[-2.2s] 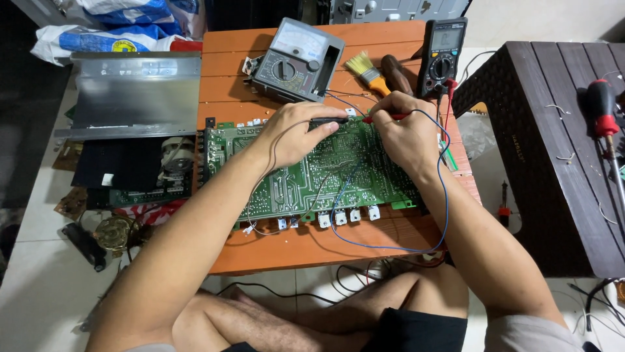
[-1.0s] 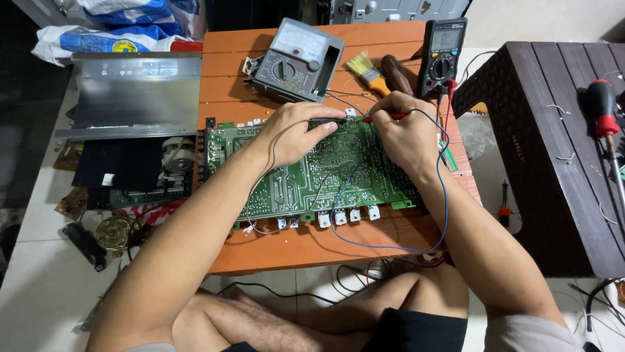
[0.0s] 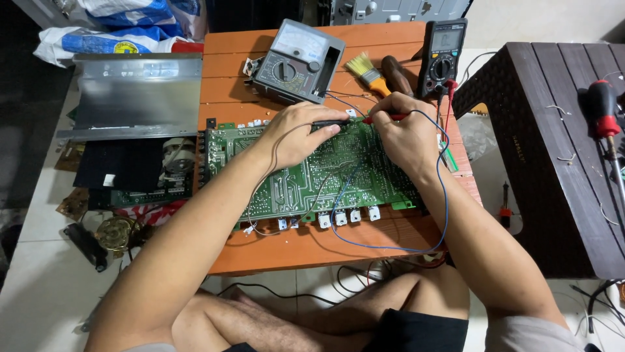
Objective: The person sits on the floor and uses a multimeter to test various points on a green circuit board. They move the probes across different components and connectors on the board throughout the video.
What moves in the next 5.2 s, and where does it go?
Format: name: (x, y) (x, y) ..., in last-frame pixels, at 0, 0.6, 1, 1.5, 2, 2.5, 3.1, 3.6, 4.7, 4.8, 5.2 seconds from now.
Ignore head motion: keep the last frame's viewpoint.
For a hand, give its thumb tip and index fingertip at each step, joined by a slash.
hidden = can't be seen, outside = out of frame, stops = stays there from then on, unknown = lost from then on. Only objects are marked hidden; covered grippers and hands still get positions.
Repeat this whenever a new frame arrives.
black multimeter probe: (328, 123) (326, 118) (325, 117) (325, 120) (325, 117) (330, 116) (330, 116) (329, 117) (198, 161) (206, 176) (209, 149)
red multimeter probe: (391, 117) (391, 117) (390, 118) (388, 119) (387, 120) (384, 120) (384, 121) (384, 121) (372, 121) (372, 122) (351, 128)
left hand: (334, 126)/(347, 118) (333, 118)/(350, 113) (333, 117)/(347, 112) (331, 122)/(343, 118) (332, 119)/(345, 113) (336, 121)/(348, 114) (335, 120)/(347, 114) (335, 121)/(347, 115) (211, 153)/(214, 136) (216, 172)/(215, 150) (217, 144)/(218, 126)
right hand: (380, 117)/(369, 114) (381, 116)/(371, 112) (380, 118)/(370, 114) (379, 118)/(368, 115) (376, 119)/(365, 115) (373, 120)/(363, 117) (372, 120)/(363, 117) (372, 120)/(363, 117) (350, 116)/(347, 114) (356, 117)/(351, 120) (324, 123)/(324, 126)

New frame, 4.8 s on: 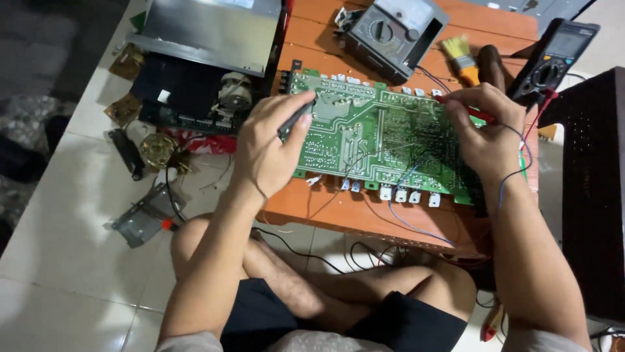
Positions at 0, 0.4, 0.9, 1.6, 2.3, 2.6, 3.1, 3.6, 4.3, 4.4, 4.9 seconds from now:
black multimeter probe: (295, 118) (299, 92) (302, 99) (305, 102) stops
red multimeter probe: (469, 110) (456, 110) (368, 89) (362, 95) stops
left hand: (306, 117)/(312, 94) (309, 89)/(314, 72) (312, 96)/(316, 82) (316, 99)/(320, 84) stops
right hand: (452, 101)/(445, 102) (429, 97)/(425, 101) (349, 90)/(342, 80) (348, 94)/(342, 87) (346, 95)/(341, 87) stops

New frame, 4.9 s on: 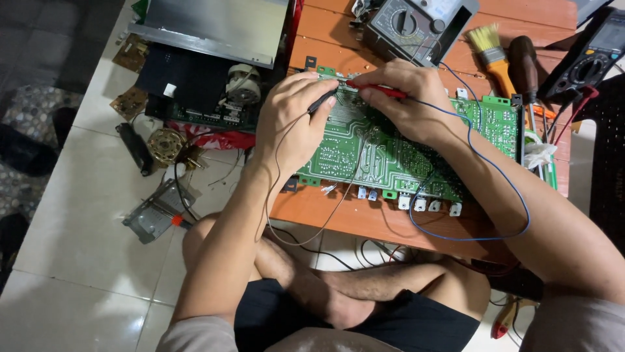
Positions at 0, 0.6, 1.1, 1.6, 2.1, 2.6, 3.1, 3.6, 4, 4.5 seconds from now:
red multimeter probe: (382, 90) (382, 92) (382, 92) (380, 88) (380, 88) (381, 89) (393, 87) stops
left hand: (331, 99)/(335, 83) (332, 100)/(338, 84) (330, 101)/(337, 86) (331, 99)/(338, 84) (331, 98)/(338, 83) (331, 99)/(338, 84) (337, 100)/(345, 84) stops
right hand: (364, 90)/(354, 80) (362, 93)/(355, 84) (362, 94)/(356, 84) (362, 91)/(355, 82) (363, 90)/(356, 81) (363, 90)/(355, 81) (372, 86)/(366, 78) stops

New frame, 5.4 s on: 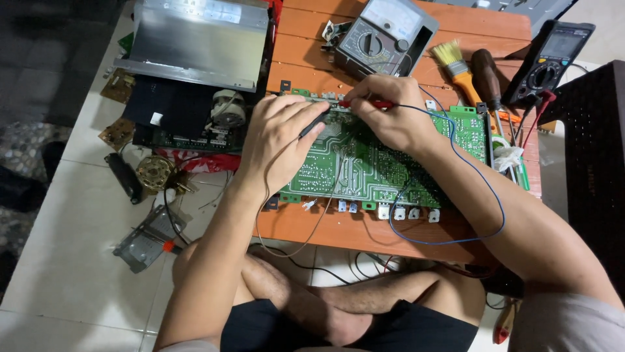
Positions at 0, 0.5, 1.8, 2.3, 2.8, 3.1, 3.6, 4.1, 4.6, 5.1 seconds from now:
black multimeter probe: (311, 125) (313, 127) (312, 126) (315, 127) (319, 132) (320, 131) (322, 129) (292, 95) (341, 64) (345, 69)
red multimeter probe: (372, 104) (372, 105) (375, 105) (383, 100) (380, 104) (379, 107) (381, 105) (465, 95) (454, 117) (426, 130)
left hand: (322, 124)/(328, 107) (321, 126)/(330, 108) (320, 126)/(329, 109) (324, 126)/(331, 109) (329, 128)/(334, 115) (330, 129)/(334, 118) (329, 129)/(333, 118) (304, 93)/(306, 71) (359, 62)/(361, 56) (357, 68)/(360, 67)
right hand: (354, 101)/(347, 97) (353, 103)/(346, 99) (355, 101)/(348, 99) (365, 96)/(357, 93) (365, 99)/(358, 97) (363, 104)/(356, 100) (364, 102)/(358, 98) (441, 100)/(436, 76) (430, 114)/(424, 106) (412, 130)/(401, 120)

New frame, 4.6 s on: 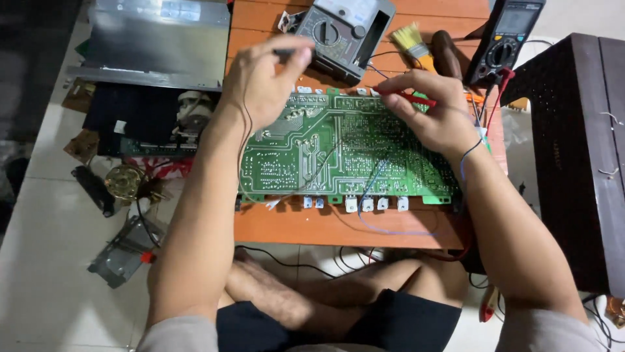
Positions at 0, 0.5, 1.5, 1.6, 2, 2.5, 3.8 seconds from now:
black multimeter probe: (291, 52) (295, 57) (288, 60) (287, 58) (300, 77) stops
red multimeter probe: (410, 98) (383, 114) (415, 126) (434, 105) (466, 70) (480, 87) (396, 145)
left hand: (307, 48)/(312, 42) (306, 55)/(311, 54) (304, 64)/(298, 82) (306, 61)/(299, 83) (296, 54)/(301, 73) (297, 54)/(303, 74) (294, 53)/(298, 71)
right hand: (386, 97)/(380, 90) (369, 114)/(357, 105) (392, 129)/(386, 143) (420, 94)/(403, 100) (469, 53)/(455, 53) (481, 53)/(468, 77) (379, 148)/(371, 148)

